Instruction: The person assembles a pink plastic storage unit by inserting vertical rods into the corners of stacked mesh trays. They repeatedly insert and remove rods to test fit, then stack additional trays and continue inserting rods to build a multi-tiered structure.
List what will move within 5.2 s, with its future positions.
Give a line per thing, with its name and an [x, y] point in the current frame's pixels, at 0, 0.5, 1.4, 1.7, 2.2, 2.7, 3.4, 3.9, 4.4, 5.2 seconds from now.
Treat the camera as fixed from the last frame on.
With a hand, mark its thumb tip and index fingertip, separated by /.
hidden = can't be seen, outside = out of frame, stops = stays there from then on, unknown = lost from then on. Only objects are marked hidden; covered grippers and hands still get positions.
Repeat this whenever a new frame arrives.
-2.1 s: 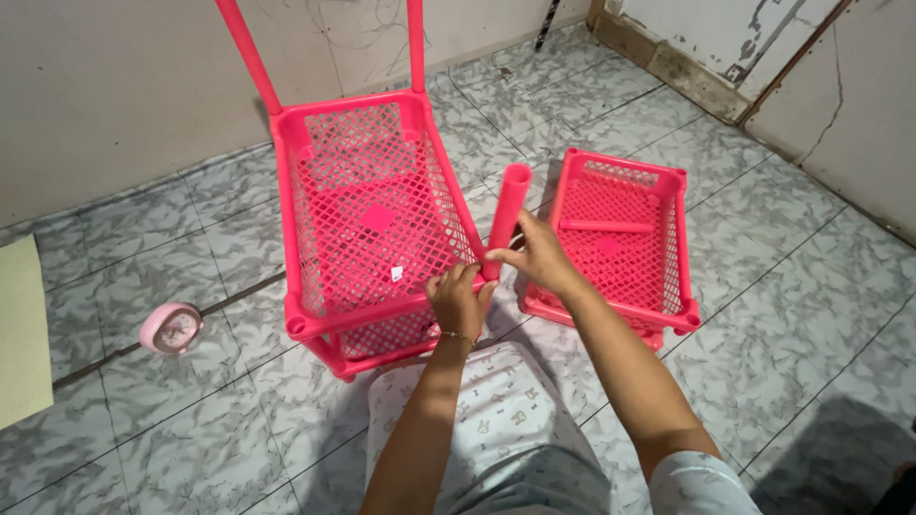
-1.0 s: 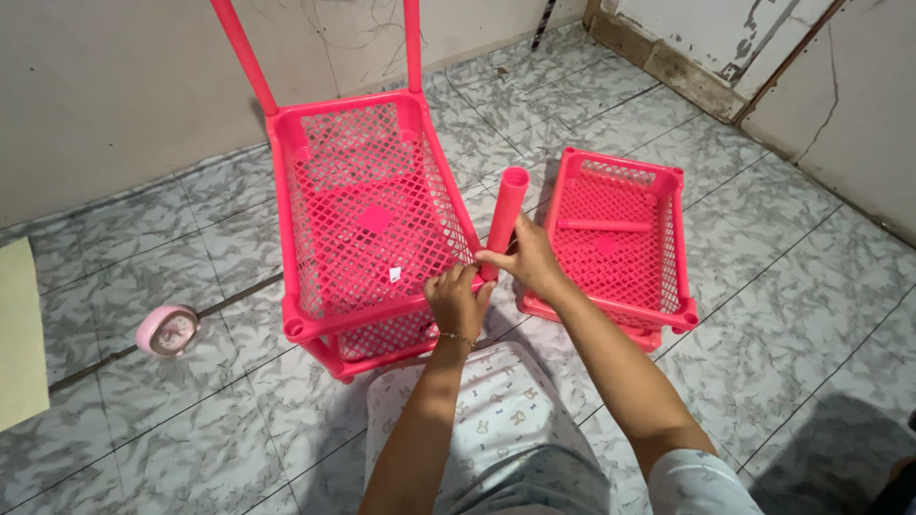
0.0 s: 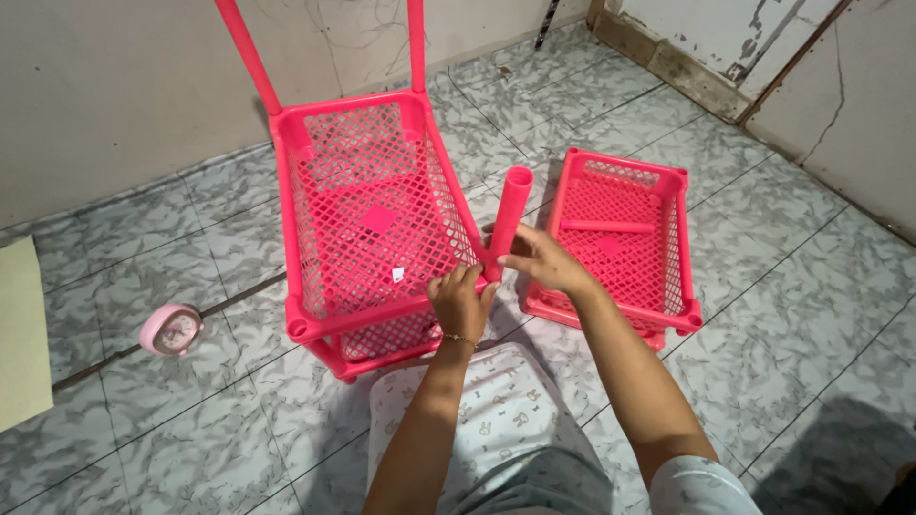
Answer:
pink mesh tray rack: [378, 222] [377, 221] [379, 221] [377, 220] [374, 221] [390, 203] [403, 178] [397, 181] [391, 184] [380, 195]
pink plastic rod: [508, 219] [507, 217] [510, 217] [509, 215] [508, 217] [544, 146] [549, 136] stops
pink plastic rod: [607, 226] [607, 226] [607, 226] [607, 226] [607, 226] [607, 226] [607, 226] [610, 236] [608, 247] [517, 201]
left hand: [498, 285]/[481, 267] [493, 285]/[481, 270] [496, 285]/[483, 270] [490, 287]/[477, 265] [301, 296]/[284, 290] [374, 302]/[349, 287] [394, 303]/[367, 281] unknown
right hand: [498, 263]/[488, 231] [482, 251]/[504, 215] [482, 255]/[502, 233] [483, 260]/[499, 235] [482, 268]/[484, 265] [518, 211]/[517, 210] [564, 217]/[556, 214] [584, 232]/[602, 222] [587, 248]/[596, 249] [499, 243]/[494, 224]

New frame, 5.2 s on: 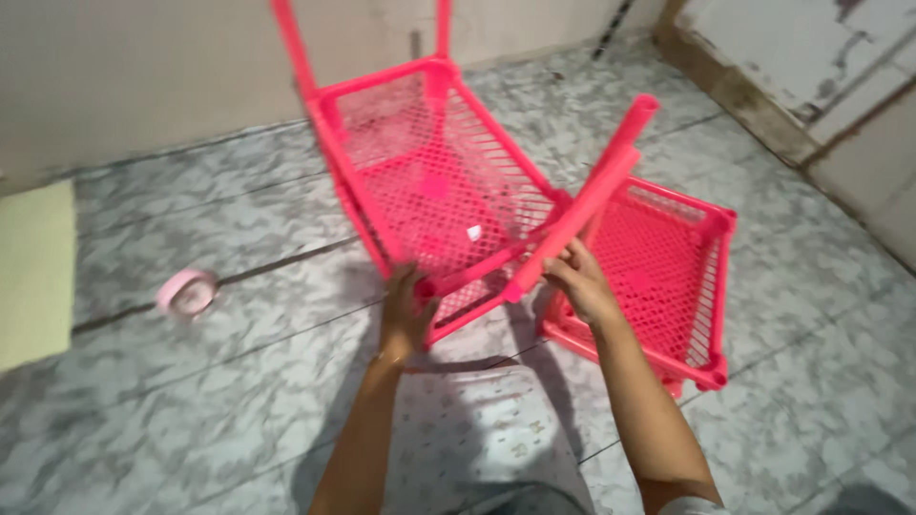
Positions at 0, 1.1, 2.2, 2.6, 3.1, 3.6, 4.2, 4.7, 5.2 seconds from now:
pink plastic rod: [574, 222] [437, 231] [435, 239] [436, 239] [435, 238] [432, 240] stops
right hand: [547, 261]/[545, 240] [429, 267]/[432, 232] [427, 268]/[432, 219] [422, 265]/[429, 223] [429, 267]/[431, 227] [428, 267]/[427, 229] [425, 270]/[428, 231] [420, 270]/[424, 232] [425, 265]/[426, 223]

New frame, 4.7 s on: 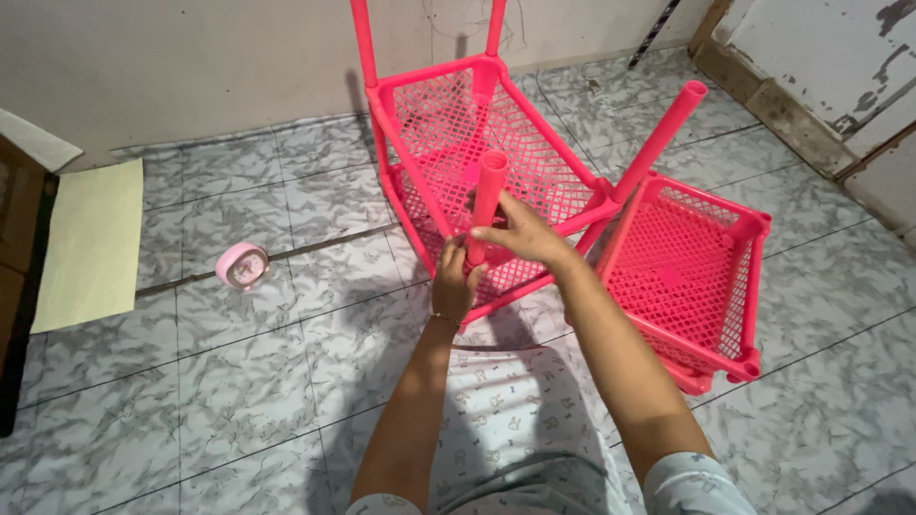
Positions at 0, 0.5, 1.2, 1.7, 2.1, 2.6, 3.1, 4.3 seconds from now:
pink plastic rod: [657, 142] [657, 142] [657, 142] [657, 142] [657, 142] [657, 142] [655, 147] [576, 200]
pink plastic rod: [485, 205] [487, 206] [481, 204] [482, 205] [481, 202] [480, 209] [473, 213] [344, 197]
left hand: [485, 267]/[468, 245] [484, 265]/[468, 243] [483, 265]/[467, 242] [484, 265]/[466, 241] [479, 265]/[466, 238] [486, 265]/[465, 237] [491, 253]/[441, 236] [466, 299]/[448, 289]
right hand: [471, 234]/[474, 201] [479, 227]/[479, 191] [477, 231]/[481, 200] [476, 235]/[469, 206] [470, 234]/[482, 203] [494, 237]/[500, 210] [601, 199]/[611, 197] [621, 282]/[635, 273]

